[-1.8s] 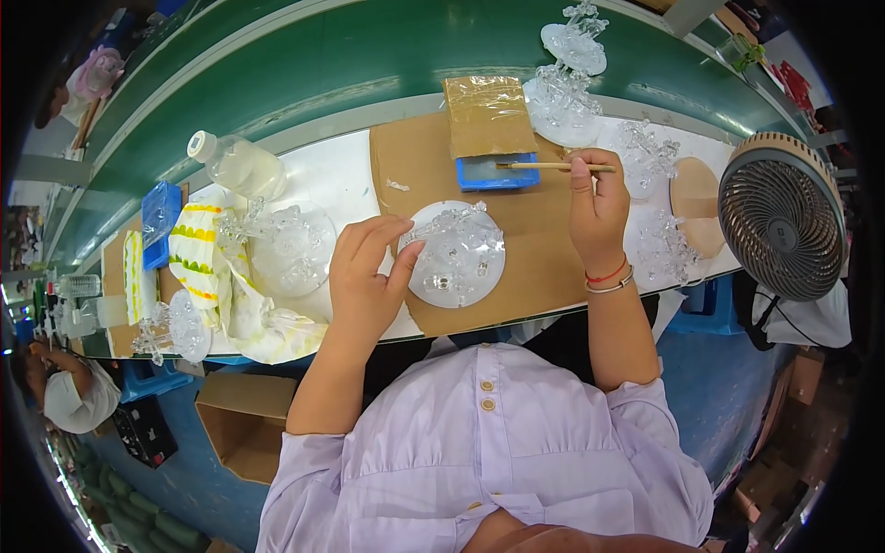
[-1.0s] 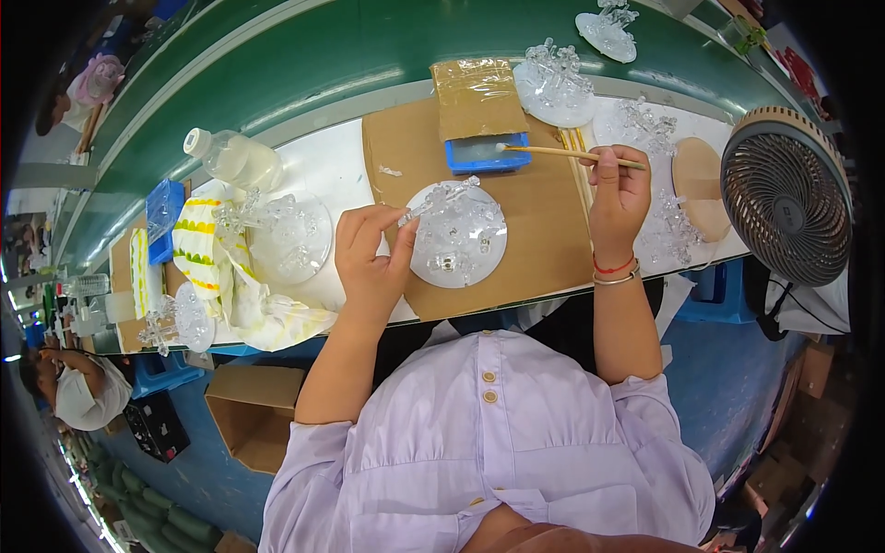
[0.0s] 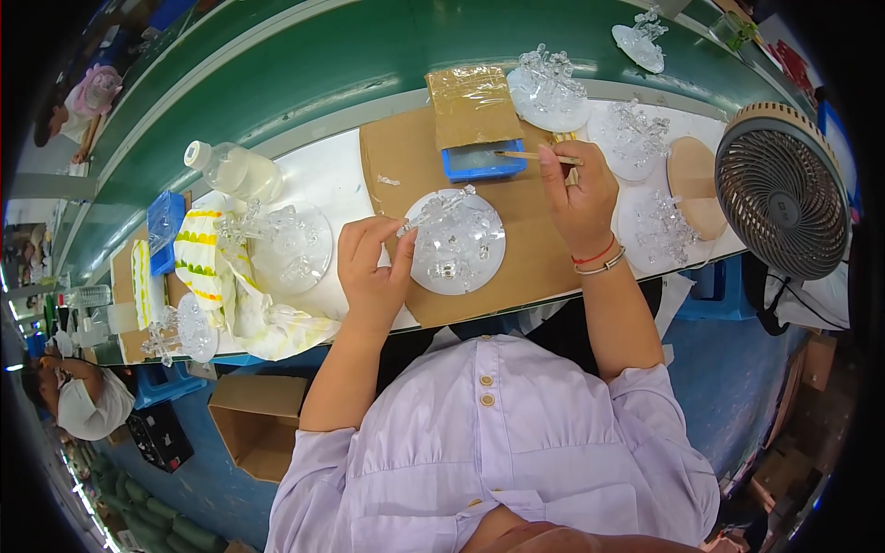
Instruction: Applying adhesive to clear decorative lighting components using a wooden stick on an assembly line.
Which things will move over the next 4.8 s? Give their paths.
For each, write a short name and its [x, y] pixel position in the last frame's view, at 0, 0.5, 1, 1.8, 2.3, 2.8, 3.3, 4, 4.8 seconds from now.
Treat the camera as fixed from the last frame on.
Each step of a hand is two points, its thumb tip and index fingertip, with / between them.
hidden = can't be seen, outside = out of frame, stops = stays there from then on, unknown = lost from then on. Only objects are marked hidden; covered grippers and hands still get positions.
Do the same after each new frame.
wooden glue stick: [541, 156] [539, 156] [560, 169] [569, 305] [528, 307] [520, 294] [512, 251] [479, 267] [453, 270]
left hand: [410, 234]/[400, 224] [412, 233]/[402, 224] [410, 235]/[400, 225] [411, 237]/[399, 218] [401, 236]/[392, 222] [394, 236]/[389, 223] [412, 235]/[404, 225] [419, 234]/[411, 226] [425, 228]/[418, 220]
right hand: [540, 152]/[554, 151] [545, 148]/[556, 148] [587, 166]/[589, 166] [588, 326]/[598, 312] [536, 325]/[549, 319] [526, 312]/[537, 304] [523, 253]/[523, 245] [517, 276]/[509, 278] [480, 316]/[474, 308]

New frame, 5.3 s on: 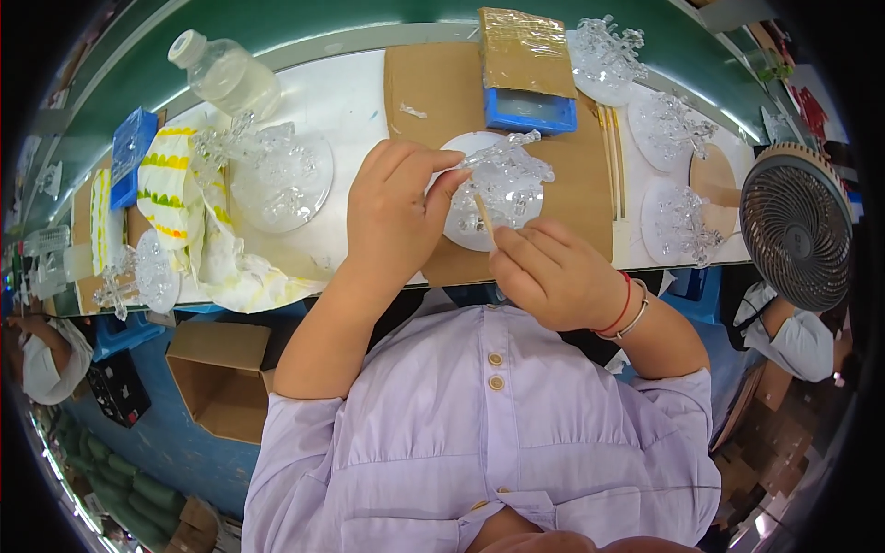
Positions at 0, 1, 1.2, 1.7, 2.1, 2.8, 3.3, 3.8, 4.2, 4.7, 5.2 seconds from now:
wooden glue stick: [487, 221] [547, 204] [541, 197] [545, 189] [565, 205] [556, 200] [575, 204] [568, 176] [550, 189] [572, 211] [635, 157]
right hand: [509, 273]/[502, 256] [549, 217]/[559, 202] [540, 211]/[557, 201] [540, 193]/[561, 195] [572, 207]/[582, 205] [562, 222]/[571, 219] [590, 220]/[590, 207] [563, 187]/[576, 175] [568, 218]/[574, 205] [582, 235]/[586, 226] [655, 176]/[659, 165]

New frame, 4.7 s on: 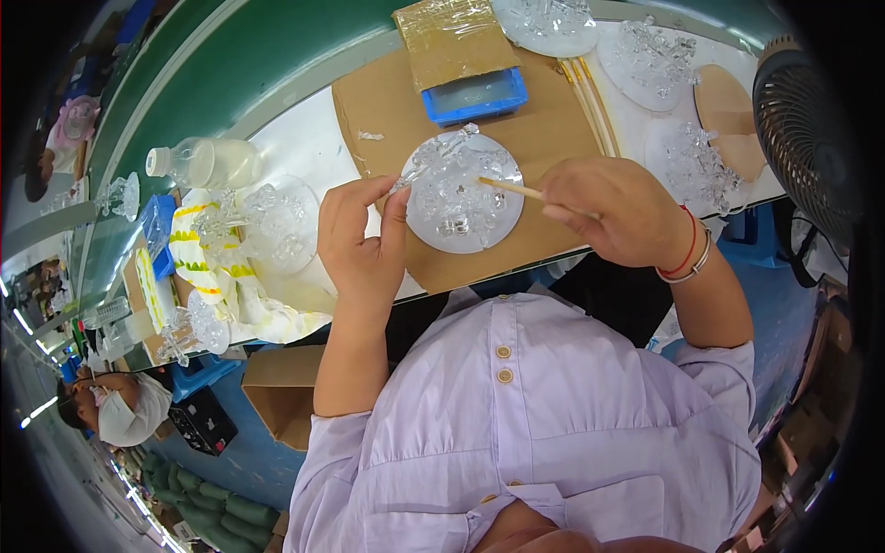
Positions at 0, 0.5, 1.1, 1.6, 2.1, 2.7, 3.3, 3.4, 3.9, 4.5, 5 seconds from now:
wooden glue stick: [535, 195] [578, 115] [552, 94] [577, 113] [561, 245] [550, 256] [513, 229] [502, 218] [528, 206] [507, 202] [515, 209]
left hand: [403, 191]/[392, 182] [399, 200]/[385, 191] [402, 209]/[379, 187] [386, 227]/[364, 208] [394, 224]/[381, 197] [394, 220]/[384, 196] [387, 216]/[385, 195] [386, 217]/[384, 196] [470, 187]/[472, 161] stops
right hand: [555, 219]/[554, 208] [612, 129]/[607, 114] [566, 103]/[568, 94] [608, 125]/[607, 110] [590, 269]/[597, 270] [569, 273]/[576, 271] [535, 256]/[536, 253] [525, 249]/[526, 246] [537, 216]/[539, 206] [519, 228]/[530, 219] [525, 227]/[531, 212]

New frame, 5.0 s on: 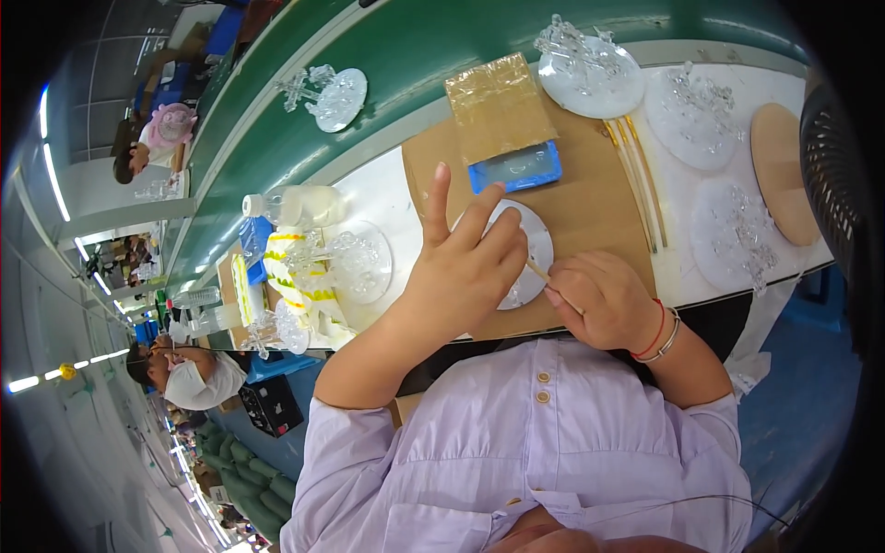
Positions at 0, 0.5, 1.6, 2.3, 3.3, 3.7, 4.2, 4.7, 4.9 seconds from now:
wooden glue stick: [543, 278] [547, 277] [550, 277] [550, 252] [537, 266] [547, 273] [527, 259] [511, 227] [520, 229]
clear cross ornament on round white base: [332, 98] [332, 98] [377, 53] [397, 162] stops
left hand: [503, 251]/[511, 237] [308, 146]/[351, 124] [345, 40]/[265, 29] [317, 271]/[274, 255] [305, 277]/[302, 268] [303, 282]/[302, 279] stops
right hand: [553, 294]/[556, 283] [557, 288]/[556, 282] [557, 288]/[558, 281] [576, 265]/[575, 259] [558, 281]/[558, 275] [566, 284]/[567, 278] [532, 263]/[536, 256] [506, 236]/[517, 224] [512, 238]/[523, 226]

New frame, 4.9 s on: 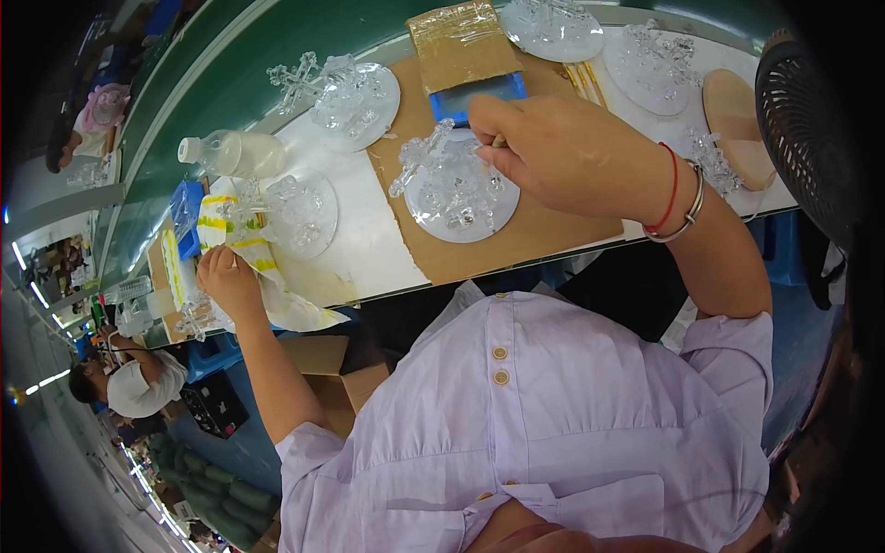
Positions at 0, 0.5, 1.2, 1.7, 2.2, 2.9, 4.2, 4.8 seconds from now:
wooden glue stick: [495, 145] [487, 151] [503, 156] [530, 137] [495, 148] [536, 141] [568, 164] [570, 165]
left hand: [232, 253]/[231, 246] [231, 249]/[228, 235] [257, 274]/[216, 268] [275, 277]/[261, 284] [244, 293]/[234, 289] [419, 172]/[396, 128] [404, 173]/[367, 128] [405, 169]/[367, 124]
right hand: [486, 155]/[499, 142] [492, 160]/[494, 150] [516, 152]/[516, 144] [542, 130]/[540, 125] [506, 151]/[510, 139] [555, 139]/[554, 133] [592, 166]/[588, 165] [592, 170]/[589, 166]

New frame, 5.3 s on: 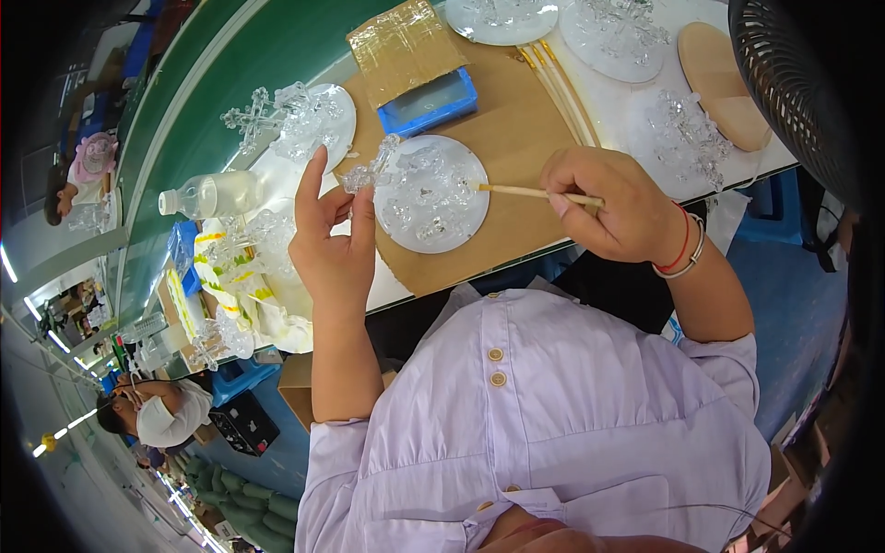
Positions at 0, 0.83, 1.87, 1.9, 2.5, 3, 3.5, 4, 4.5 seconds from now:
wooden glue stick: [541, 195] [538, 226] [538, 216] [537, 219] [535, 236] [540, 220] [539, 235] [576, 217] [560, 222]
clear cross ornament on round white base: [425, 192] [427, 196] [429, 199] [429, 199] [430, 200] [429, 206] [427, 208] [440, 200] [448, 202]
left hand: [368, 191]/[322, 152] [372, 198]/[320, 158] [374, 198]/[318, 155] [373, 195]/[316, 153] [368, 191]/[327, 140] [363, 195]/[323, 145] [360, 194]/[321, 144] [375, 199]/[329, 147] [391, 216]/[331, 159]
right hand: [563, 198]/[561, 194] [557, 233]/[556, 230] [557, 220]/[557, 217] [557, 225]/[557, 222] [555, 242]/[555, 239] [558, 228]/[560, 223] [558, 239]/[559, 239] [600, 227]/[600, 221] [579, 231]/[581, 226]

